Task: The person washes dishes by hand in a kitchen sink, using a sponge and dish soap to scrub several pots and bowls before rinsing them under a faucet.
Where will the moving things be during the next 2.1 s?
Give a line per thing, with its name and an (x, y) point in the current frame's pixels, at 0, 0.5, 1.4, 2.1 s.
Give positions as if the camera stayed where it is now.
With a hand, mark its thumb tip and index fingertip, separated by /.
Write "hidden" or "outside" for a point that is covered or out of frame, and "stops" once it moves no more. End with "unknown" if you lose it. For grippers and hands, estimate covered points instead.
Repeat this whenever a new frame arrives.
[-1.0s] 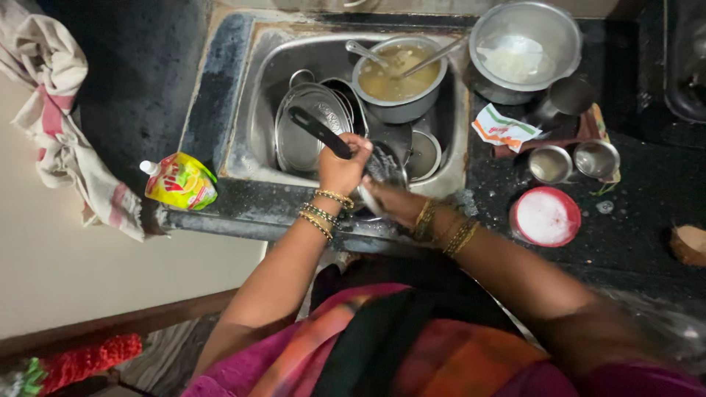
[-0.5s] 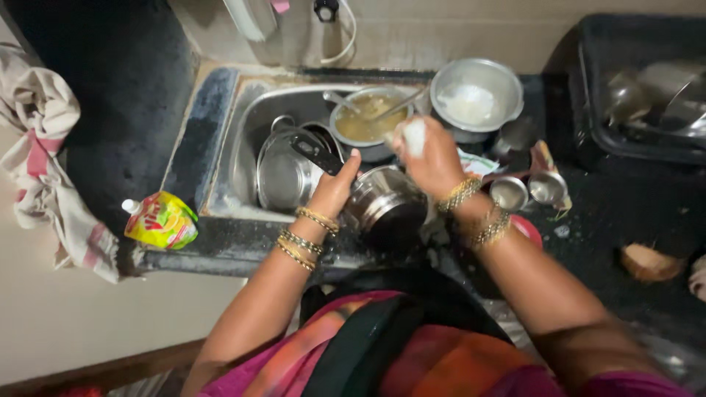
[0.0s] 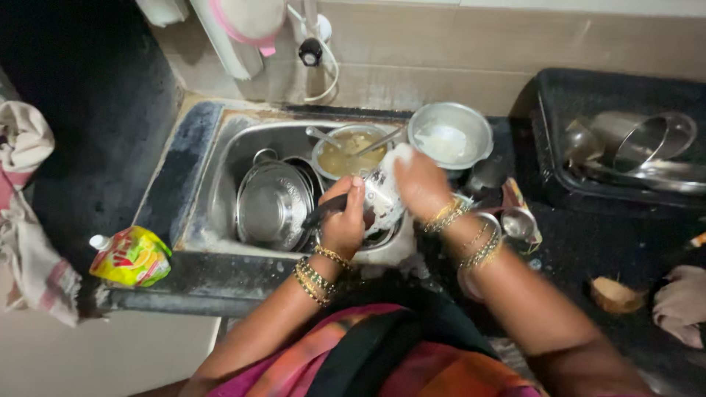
small steel saucepan with black handle: (375, 204) (389, 174) (388, 184) (387, 192)
soapy sponge: (397, 160) (440, 157) (397, 175) (435, 196)
left hand: (357, 177)/(364, 195) (323, 151)/(357, 145) (340, 171)/(374, 160) (345, 165)/(378, 171)
right hand: (396, 159)/(400, 157) (444, 144)/(430, 131) (383, 205)/(374, 177) (430, 182)/(415, 174)

